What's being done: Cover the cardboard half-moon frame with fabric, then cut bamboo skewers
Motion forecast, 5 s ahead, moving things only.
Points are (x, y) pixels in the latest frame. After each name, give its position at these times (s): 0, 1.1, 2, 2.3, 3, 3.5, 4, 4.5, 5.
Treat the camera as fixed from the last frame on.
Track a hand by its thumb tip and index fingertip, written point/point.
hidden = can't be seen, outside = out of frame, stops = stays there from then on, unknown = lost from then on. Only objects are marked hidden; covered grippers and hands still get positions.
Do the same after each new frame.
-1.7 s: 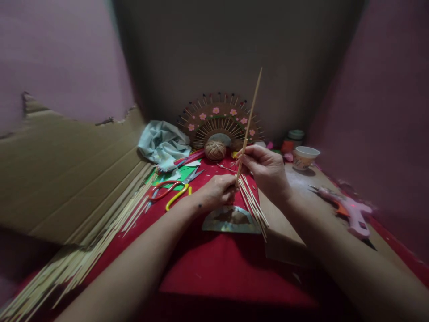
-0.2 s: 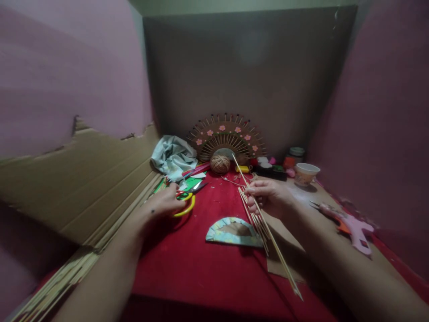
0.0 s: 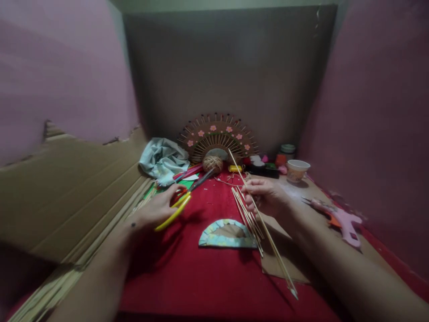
scissors with red and yellow handles: (184, 197) (211, 214) (206, 221) (203, 217) (203, 216) (204, 216) (201, 214) stops
bamboo skewer: (256, 208) (251, 216) (247, 219) (243, 212) (249, 214) (250, 214) (252, 213) (244, 198) (243, 202)
short bamboo skewer: (270, 240) (276, 250) (273, 252) (264, 240) (277, 247) (274, 245) (266, 225) hidden hidden
left hand: (186, 208)/(187, 192) (211, 224)/(224, 207) (195, 234)/(212, 226) (197, 228)/(207, 223) unknown
right hand: (245, 190)/(244, 191) (245, 209)/(241, 213) (238, 209)/(242, 215) (233, 201)/(233, 204) (236, 201)/(241, 207) (232, 197)/(240, 202) (238, 183)/(242, 186) (231, 187)/(234, 194) (226, 196)/(227, 204)

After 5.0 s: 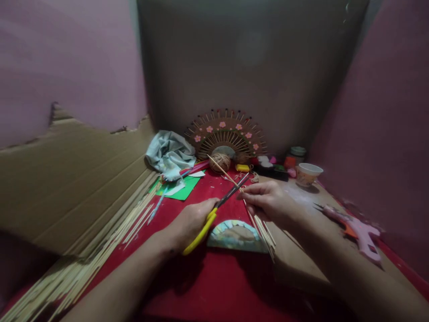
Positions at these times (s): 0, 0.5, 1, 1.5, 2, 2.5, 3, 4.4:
scissors with red and yellow handles: (213, 212) (212, 214) (212, 212) (214, 214) (204, 195) (193, 207) stops
bamboo skewer: (258, 203) (257, 203) (258, 203) (257, 202) (266, 191) (250, 213) (252, 230) (270, 211)
left hand: (213, 218)/(222, 210) (205, 222)/(217, 216) (204, 223)/(216, 215) (209, 222)/(220, 212) (204, 204)/(204, 198) (213, 197)/(216, 183) (219, 202)/(215, 199) (159, 200)/(153, 208)
right hand: (240, 195)/(241, 204) (241, 197)/(241, 202) (239, 195)/(239, 200) (247, 198)/(242, 201) (255, 182)/(250, 183) (237, 204)/(229, 207) (231, 214)/(221, 213) (256, 184)/(257, 184)

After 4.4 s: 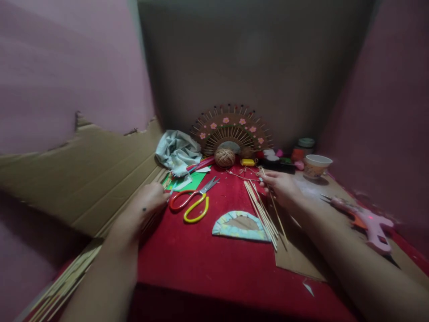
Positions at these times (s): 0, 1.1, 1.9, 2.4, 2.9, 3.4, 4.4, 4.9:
bamboo skewer: (273, 202) (264, 196) (253, 166) (249, 167) (247, 173) (247, 177) (252, 169) (278, 221)
bamboo skewer: hidden hidden (251, 141) (252, 139) (253, 140) (254, 143) (262, 120) (267, 202)
right hand: (258, 176)/(259, 176) (259, 172)/(260, 169) (250, 164)/(252, 166) (245, 168)/(247, 167) (243, 171)/(244, 172) (245, 170)/(244, 170) (252, 155)/(249, 154) (253, 184)/(253, 184)

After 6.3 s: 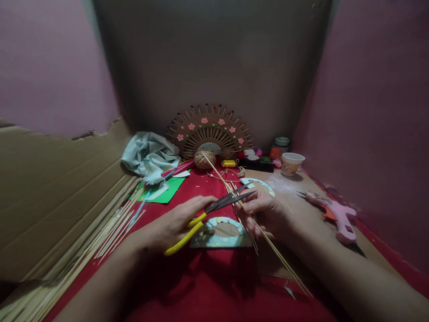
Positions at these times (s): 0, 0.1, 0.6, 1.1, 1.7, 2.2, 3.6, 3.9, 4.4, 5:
scissors with red and yellow handles: (202, 216) (204, 217) (202, 220) (199, 216) (194, 208) (195, 207) (199, 213) (200, 215) (201, 214) (201, 218)
bamboo skewer: (273, 248) (274, 250) (273, 248) (273, 241) (261, 226) hidden hidden hidden hidden hidden
bamboo skewer: (248, 213) (248, 213) (247, 214) (247, 207) (242, 200) (239, 198) (244, 205) stops
left hand: (209, 224)/(218, 202) (211, 224)/(221, 203) (203, 227)/(216, 219) (195, 227)/(208, 219) (187, 223)/(200, 219) (189, 218)/(198, 216) (200, 219)/(211, 206) (198, 223)/(212, 207) (197, 223)/(209, 210) (197, 227)/(210, 213)
right hand: (244, 208)/(236, 211) (242, 210)/(236, 213) (241, 208)/(241, 213) (240, 201)/(234, 201) (235, 183)/(236, 184) (230, 193)/(229, 197) (226, 194)/(231, 204) (232, 198)/(232, 203) (227, 192)/(231, 197) (234, 198)/(232, 203)

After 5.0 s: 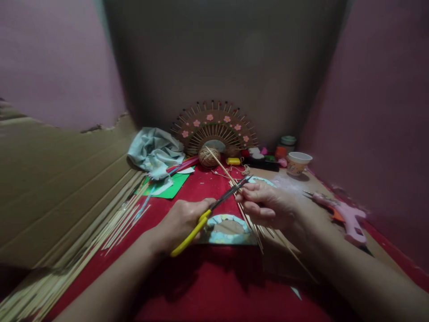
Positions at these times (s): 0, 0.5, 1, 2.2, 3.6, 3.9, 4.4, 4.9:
scissors with red and yellow handles: (206, 214) (207, 216) (207, 217) (186, 193) (171, 205) stops
bamboo skewer: (252, 202) (253, 205) (253, 205) (251, 202) (247, 240) (257, 238) (265, 211) (264, 210)
left hand: (202, 223)/(215, 210) (213, 219)/(223, 208) (210, 223)/(219, 211) (189, 199)/(183, 196) (217, 205)/(216, 213) (218, 207)/(212, 220) (212, 202)/(213, 206) (206, 200)/(212, 195)
right hand: (241, 195)/(239, 200) (243, 196)/(239, 202) (245, 198)/(242, 205) (239, 186)/(236, 189) (223, 203)/(222, 207) (231, 194)/(231, 198) (250, 175)/(245, 173) (249, 180)/(246, 168)

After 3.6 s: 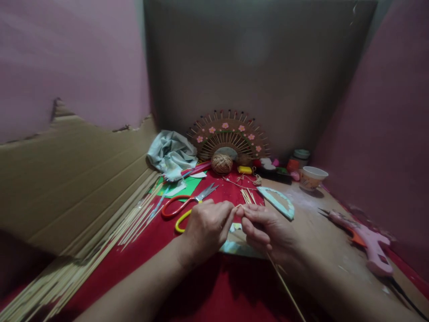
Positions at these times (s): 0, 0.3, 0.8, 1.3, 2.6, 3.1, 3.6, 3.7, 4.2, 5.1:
bamboo skewer: (267, 252) (276, 251) (279, 223) (277, 222) (288, 233) (288, 235) (284, 232) (279, 222) (265, 169) (249, 173)
bamboo skewer: hidden hidden hidden hidden hidden hidden (115, 229) (103, 226) (244, 128) (257, 139)
left hand: (235, 212)/(232, 220) (235, 215)/(228, 227) (228, 209)/(229, 213) (221, 206)/(227, 202) (164, 204)/(170, 205) (140, 216)/(140, 217) (128, 226)/(126, 226) (120, 213)/(118, 215) (236, 167)/(237, 168) (247, 193)/(248, 197)
right hand: (242, 210)/(240, 215) (249, 202)/(249, 207) (265, 185)/(260, 182) (263, 190)/(260, 177) (263, 199)/(258, 188) (262, 200)/(258, 190) (266, 194)/(262, 185) (271, 187)/(270, 181) (267, 156)/(269, 156) (251, 163)/(249, 163)

